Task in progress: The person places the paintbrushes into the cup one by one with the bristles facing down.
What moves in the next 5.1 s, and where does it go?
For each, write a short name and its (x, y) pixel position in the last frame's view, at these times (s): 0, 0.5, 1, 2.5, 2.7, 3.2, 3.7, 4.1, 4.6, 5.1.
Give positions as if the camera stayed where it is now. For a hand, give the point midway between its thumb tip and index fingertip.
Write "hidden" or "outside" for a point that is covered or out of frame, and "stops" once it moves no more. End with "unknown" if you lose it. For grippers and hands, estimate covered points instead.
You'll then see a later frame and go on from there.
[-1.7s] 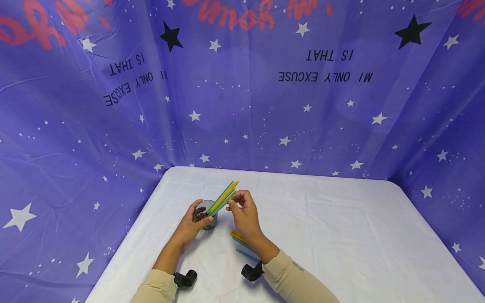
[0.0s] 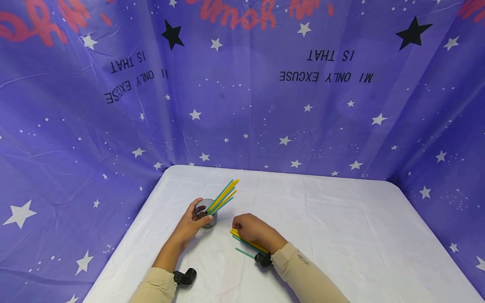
yellow paintbrush: (255, 243) (255, 237) (257, 225) (225, 203) (222, 206) stops
yellow paintbrush: (253, 245) (253, 245) (253, 245) (253, 245) (253, 245) (253, 245) (253, 245) (252, 244) (255, 240) (258, 228)
right hand: (235, 232) (236, 226) (239, 208) (239, 194) (235, 198) (229, 211) (231, 231) (233, 235) (233, 227) (240, 207)

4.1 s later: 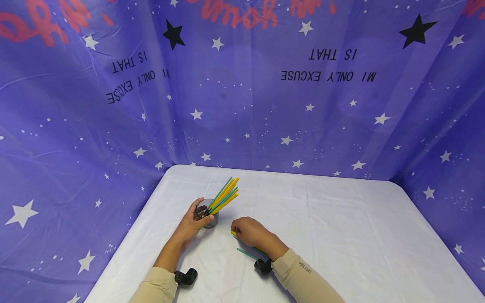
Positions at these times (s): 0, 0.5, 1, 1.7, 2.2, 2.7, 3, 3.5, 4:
yellow paintbrush: (253, 245) (256, 241) (259, 228) (243, 201) (234, 198) (225, 203) (224, 207) (222, 203) (222, 202)
right hand: (234, 235) (235, 227) (242, 207) (254, 184) (252, 186) (240, 194) (237, 201) (230, 203) (231, 229)

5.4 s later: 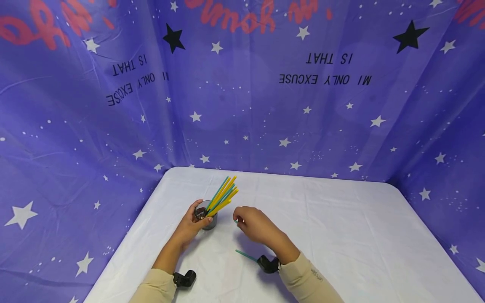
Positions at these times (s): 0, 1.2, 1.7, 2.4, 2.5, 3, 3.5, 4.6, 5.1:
teal paintbrush: (258, 240) (247, 198) (233, 197) (223, 205) (221, 207) (221, 207) (221, 207) (221, 207) hidden
teal paintbrush: (255, 260) (255, 260) (255, 260) (255, 260) (255, 260) (255, 260) (265, 259) (258, 205) (236, 197)
right hand: (236, 224) (252, 188) (252, 184) (232, 204) (231, 208) (239, 237) (249, 260) (250, 199) (243, 192)

